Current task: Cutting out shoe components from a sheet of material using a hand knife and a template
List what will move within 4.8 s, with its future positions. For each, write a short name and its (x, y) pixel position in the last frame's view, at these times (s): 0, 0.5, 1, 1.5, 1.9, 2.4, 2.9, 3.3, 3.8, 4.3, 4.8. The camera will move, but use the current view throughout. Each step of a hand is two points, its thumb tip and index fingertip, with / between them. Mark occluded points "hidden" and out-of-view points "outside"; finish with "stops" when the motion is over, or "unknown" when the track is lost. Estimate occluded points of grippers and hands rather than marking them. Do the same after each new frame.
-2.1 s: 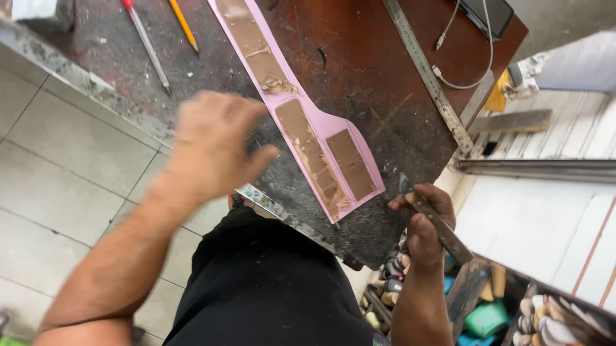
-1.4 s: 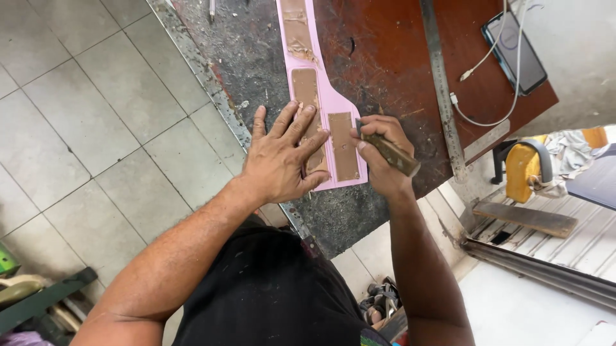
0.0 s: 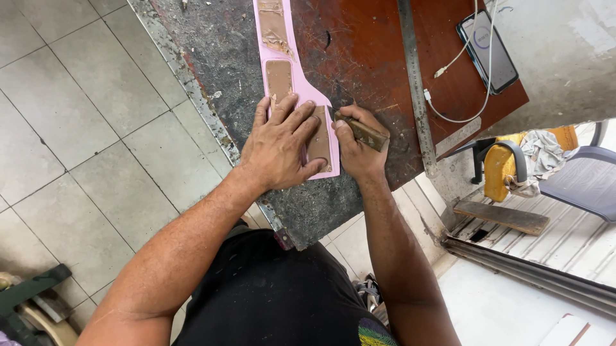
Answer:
wooden-handled knife: (360, 132) (360, 134) (359, 133) (357, 132) (355, 135) (357, 138) (358, 149) (358, 159) (359, 171) (361, 181) (364, 192)
right hand: (343, 119)/(345, 109) (343, 120)/(345, 111) (343, 119)/(344, 112) (340, 119)/(340, 111) (340, 123)/(338, 114) (341, 125)/(340, 116) (342, 137)/(342, 127) (343, 145)/(343, 136) (343, 156)/(345, 146) (344, 167)/(346, 157) (345, 177)/(346, 169)

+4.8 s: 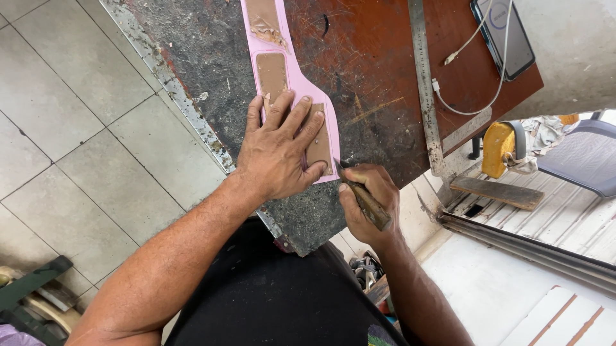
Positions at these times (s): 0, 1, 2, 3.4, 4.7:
wooden-handled knife: (366, 200) (389, 222) (333, 138) (327, 147) (336, 185)
left hand: (324, 168)/(320, 117) (324, 171)/(319, 118) (296, 163)/(288, 122) stops
right hand: (345, 183)/(346, 175) (361, 222)/(359, 213) (311, 124)/(316, 114) (309, 135)/(310, 127) (315, 168)/(319, 160)

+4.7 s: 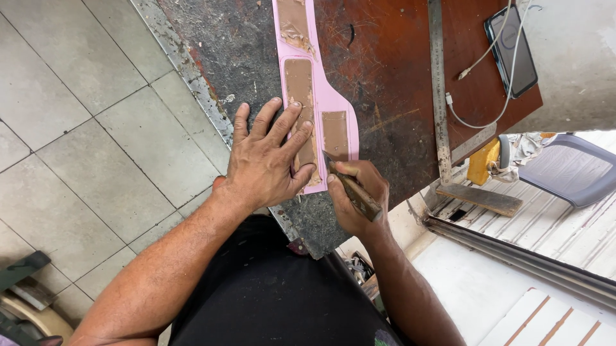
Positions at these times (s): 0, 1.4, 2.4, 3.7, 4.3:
wooden-handled knife: (354, 192) (365, 243) (382, 105) (372, 89) (380, 95)
left hand: (313, 167)/(310, 128) (312, 169)/(308, 130) (346, 195)/(339, 159) (356, 160)/(345, 142) (357, 155)/(345, 130)
right hand: (334, 175)/(339, 167) (336, 229)/(341, 226) (353, 118)/(350, 106) (345, 107)/(342, 101) (356, 109)/(352, 106)

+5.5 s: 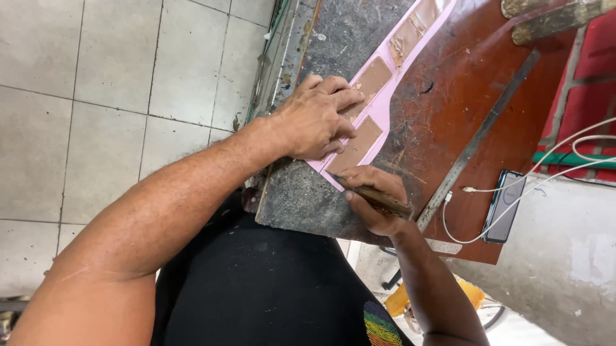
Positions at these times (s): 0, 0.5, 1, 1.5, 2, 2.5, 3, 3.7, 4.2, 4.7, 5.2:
wooden-handled knife: (375, 196) (369, 194) (369, 200) (382, 205) (401, 219) (371, 198) (363, 194) (378, 188) (398, 151) (411, 195) (383, 242)
short brown rectangular piece with pink edges: (355, 147) (355, 147) (355, 147) (355, 147) (355, 147) (355, 147) (355, 147) (355, 147) (356, 151) (372, 172) (408, 136)
long thin pink offcut strip: hidden hidden hidden hidden (372, 172) (389, 173) stops
left hand: (339, 153)/(348, 140) (339, 168)/(349, 137) (337, 171)/(347, 136) (337, 170)/(347, 136) (336, 172)/(350, 136) (337, 169)/(350, 137) (336, 169)/(349, 136) (344, 152)/(356, 128) (345, 127)/(351, 120) (356, 156)/(375, 116) (410, 132)/(423, 112)
right hand: (344, 193)/(347, 184) (342, 188)/(341, 179) (339, 193)/(343, 184) (352, 201)/(355, 193) (373, 218)/(377, 212) (339, 192)/(343, 185) (335, 188)/(336, 181) (369, 189)/(371, 188) (357, 155)/(379, 148) (365, 182)/(389, 169) (361, 228)/(374, 222)

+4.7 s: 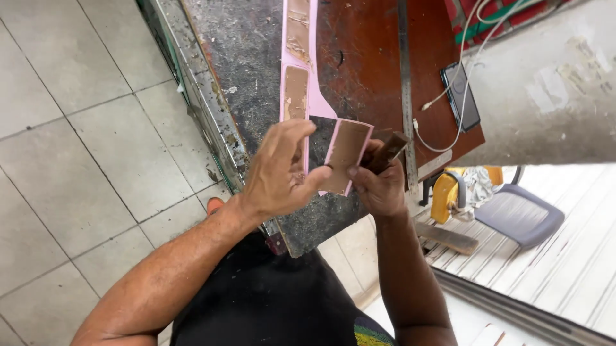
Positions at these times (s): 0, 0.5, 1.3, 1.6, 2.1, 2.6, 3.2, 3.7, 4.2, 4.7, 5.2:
wooden-handled knife: (385, 154) (392, 198) (410, 202) (366, 172) (342, 106) (332, 106) (332, 108) (331, 109) (330, 110) (329, 106) (330, 120)
short brown rectangular piece with pink edges: (346, 157) (354, 105) (357, 80) stops
left hand: (326, 165)/(317, 127) (350, 107)/(348, 85) (296, 130)/(296, 101) (298, 126)/(297, 91) (296, 126)/(300, 93) (294, 131)/(296, 94) stops
right hand: (346, 169)/(356, 146) (369, 200)/(374, 189) (385, 195)/(383, 186) (337, 159)/(342, 149) (323, 96)/(328, 86) (318, 95)/(322, 85) (315, 91)/(320, 82) (315, 92)/(319, 83) (313, 93)/(318, 85) (314, 90)/(317, 81) (315, 105)/(317, 95)

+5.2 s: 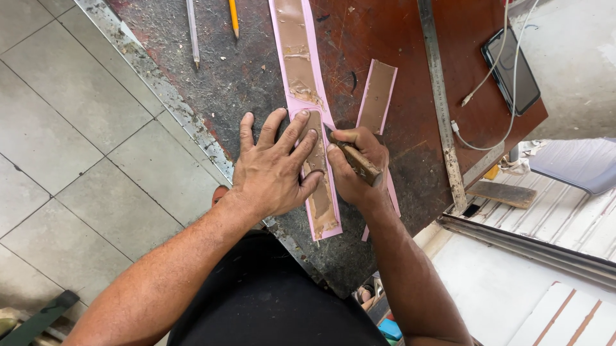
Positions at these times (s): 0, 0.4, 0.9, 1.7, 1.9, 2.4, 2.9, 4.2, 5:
wooden-handled knife: (356, 160) (357, 174) (360, 192) (361, 214) (362, 221) (364, 239) (365, 258) (388, 201) (359, 147)
left hand: (318, 175)/(312, 135) (318, 176)/(313, 137) (318, 176)/(313, 137) (319, 179)/(314, 137) (320, 186)/(314, 137) (323, 200)/(313, 137) (324, 216)/(314, 134) (332, 226)/(315, 130) (331, 224)/(314, 131)
right hand: (336, 145)/(337, 134) (335, 157)/(339, 146) (340, 174)/(343, 165) (340, 197)/(343, 188) (339, 201)/(343, 193) (341, 221)/(345, 211) (343, 238)/(346, 229) (356, 185)/(357, 183) (335, 137)/(336, 128)

